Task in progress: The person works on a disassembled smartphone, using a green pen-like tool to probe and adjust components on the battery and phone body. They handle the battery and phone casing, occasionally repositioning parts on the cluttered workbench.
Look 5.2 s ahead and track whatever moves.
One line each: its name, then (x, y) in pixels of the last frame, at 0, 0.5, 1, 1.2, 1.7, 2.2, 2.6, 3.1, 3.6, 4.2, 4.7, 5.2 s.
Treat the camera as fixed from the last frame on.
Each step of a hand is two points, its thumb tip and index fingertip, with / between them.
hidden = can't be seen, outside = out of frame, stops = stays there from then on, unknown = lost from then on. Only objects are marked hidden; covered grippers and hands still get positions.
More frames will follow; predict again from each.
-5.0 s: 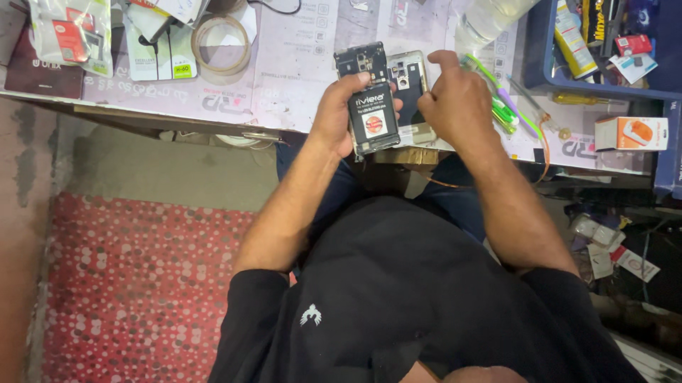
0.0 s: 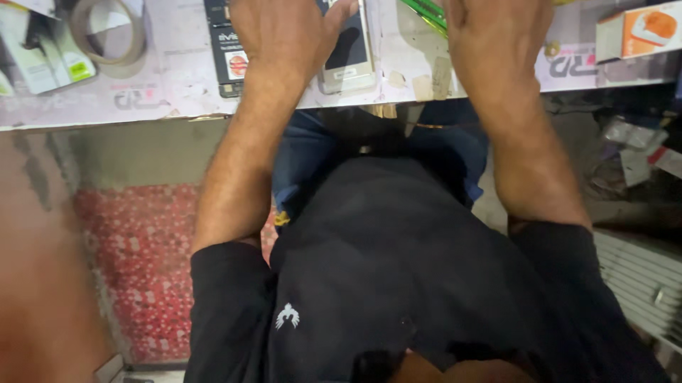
gold phone back cover: (347, 45) (351, 48) (354, 51) (347, 46) (329, 26) (335, 38) (330, 41) (334, 43) (337, 40) stops
green utility knife: (426, 11) (426, 11) (430, 16) (424, 10) outside outside (401, 9) (423, 24) (431, 19) (411, 12) (397, 13) (396, 16)

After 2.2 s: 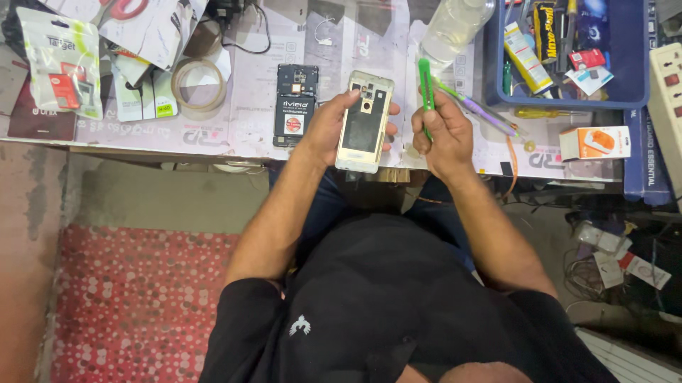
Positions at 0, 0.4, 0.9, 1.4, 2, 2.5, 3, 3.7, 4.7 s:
gold phone back cover: (364, 121) (360, 123) (367, 123) (370, 121) (364, 119) (365, 120) (364, 120) (363, 120) (366, 140)
green utility knife: (427, 96) (422, 106) (435, 118) (441, 116) (427, 109) (418, 108) (418, 110) (414, 112) (431, 129)
left hand: (359, 83)/(396, 94) (356, 86)/(392, 96) (360, 78)/(403, 88) (365, 70)/(406, 84) (361, 74)/(399, 87) (357, 78)/(394, 92) (358, 76)/(395, 89) (358, 72)/(398, 85) (347, 100)/(394, 110)
right hand: (425, 105)/(418, 79) (419, 107)/(408, 89) (410, 115)/(402, 91) (407, 113)/(400, 86) (416, 111)/(412, 88) (412, 120)/(406, 99) (411, 117)/(405, 96) (407, 115)/(401, 90) (447, 120)/(443, 103)

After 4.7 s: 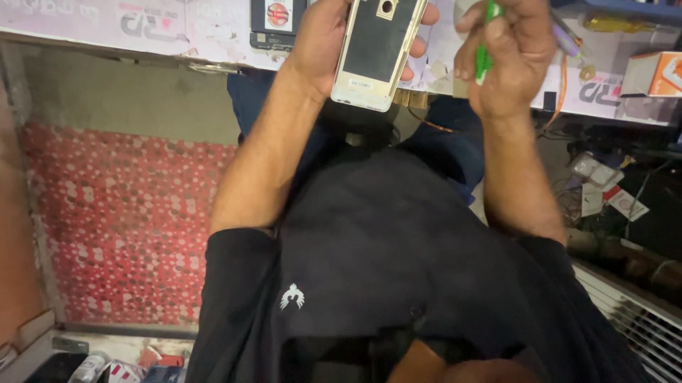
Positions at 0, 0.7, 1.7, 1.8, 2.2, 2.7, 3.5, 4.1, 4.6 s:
gold phone back cover: (376, 43) (387, 72) (390, 76) (389, 77) (388, 77) (391, 69) stops
green utility knife: (487, 37) (497, 44) (512, 50) (512, 50) (512, 53) (480, 63) (473, 64) (464, 64) (463, 63)
left hand: outside (378, 67)/(423, 21) (375, 79)/(440, 29) (373, 79)/(438, 31) (373, 81)/(435, 33) (383, 65)/(431, 17) (381, 62)/(429, 6) (386, 59)/(422, 8) (384, 58)/(422, 9)
right hand: (495, 20)/outside (463, 43)/(476, 18) (482, 48)/(505, 27) (481, 51)/(503, 30) (479, 53)/(501, 33) (444, 48)/(460, 33) (438, 44)/(450, 34) (433, 45)/(445, 35) (430, 40)/(443, 31)

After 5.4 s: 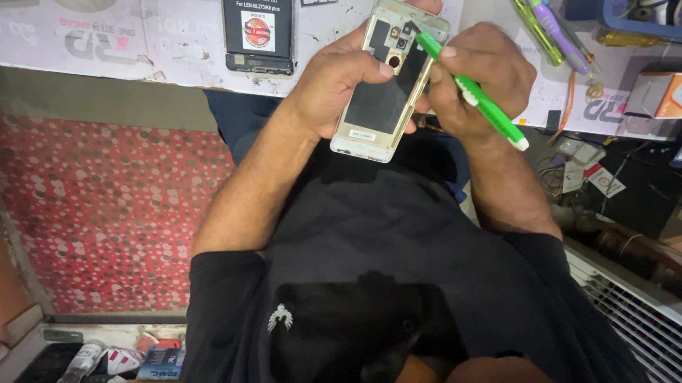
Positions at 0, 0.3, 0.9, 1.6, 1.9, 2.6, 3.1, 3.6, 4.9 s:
green utility knife: (469, 88) (477, 87) (478, 98) (486, 89) (485, 93) (480, 86) (474, 86) (469, 87) (475, 83)
right hand: (435, 57)/(450, 50) (441, 58)/(454, 50) (443, 68)/(459, 63) (451, 67)/(470, 52) (449, 73)/(469, 58) (439, 57)/(460, 50) (442, 54)/(458, 50) stops

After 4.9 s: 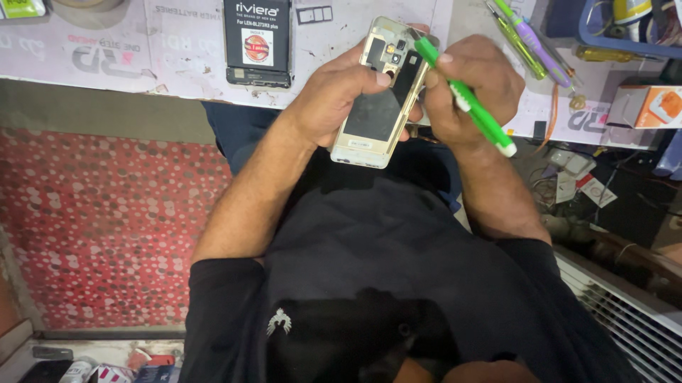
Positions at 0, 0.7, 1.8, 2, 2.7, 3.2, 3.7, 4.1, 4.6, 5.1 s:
gold phone back cover: (384, 93) (382, 93) (382, 92) (382, 92) (373, 90) (381, 98) (377, 95) (381, 101) (384, 109) (377, 81)
green utility knife: (462, 94) (462, 95) (463, 95) (458, 92) (487, 96) (497, 102) (473, 115) (464, 115) (486, 110) (490, 56)
left hand: (382, 80)/(420, 32) (380, 80)/(418, 32) (381, 79)/(420, 30) (378, 79)/(416, 32) (358, 37)/(412, 58) (343, 48)/(423, 49) (360, 59)/(420, 37) (374, 106)/(418, 59) (378, 109)/(422, 74) (386, 70)/(433, 22)
right hand: (432, 64)/(447, 60) (433, 64)/(447, 60) (432, 66)/(445, 60) (428, 64)/(443, 58) (458, 64)/(470, 60) (484, 101)/(505, 73) (453, 104)/(471, 84) (433, 96)/(444, 89) (435, 96)/(453, 83) (438, 46)/(445, 31)

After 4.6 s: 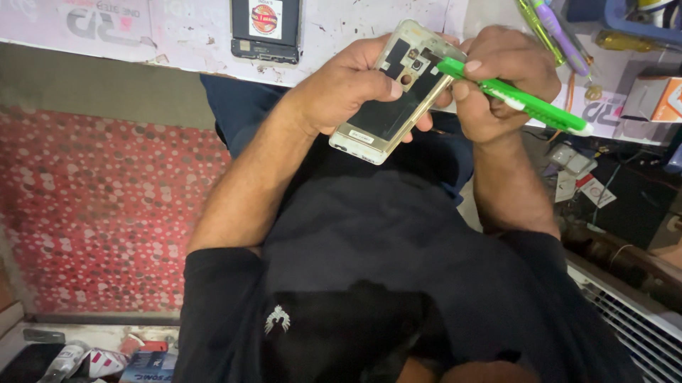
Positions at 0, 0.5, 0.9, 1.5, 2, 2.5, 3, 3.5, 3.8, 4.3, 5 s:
gold phone back cover: (397, 93) (392, 62) (391, 64) (397, 66) (396, 65) stops
green utility knife: (509, 96) (516, 37) (514, 48) (518, 63) (517, 60) (514, 60) (513, 55) (512, 57) (511, 57) (512, 54) (512, 52)
left hand: (392, 93)/(441, 56) (402, 49)/outside (403, 54)/(449, 20) (403, 61)/(448, 34) (400, 59)/(448, 27) (396, 58)/(445, 29) (401, 57)/(445, 26) (402, 55)/(440, 25) stops
right hand: (455, 80)/(475, 65) (459, 25)/(469, 9) (455, 36)/(466, 19) (455, 43)/(471, 30) (451, 37)/(470, 24) (449, 39)/(468, 26) (446, 35)/(466, 24) (447, 34)/(469, 23) (445, 36)/(461, 26) (446, 36)/(463, 26) (449, 31)/(469, 19)

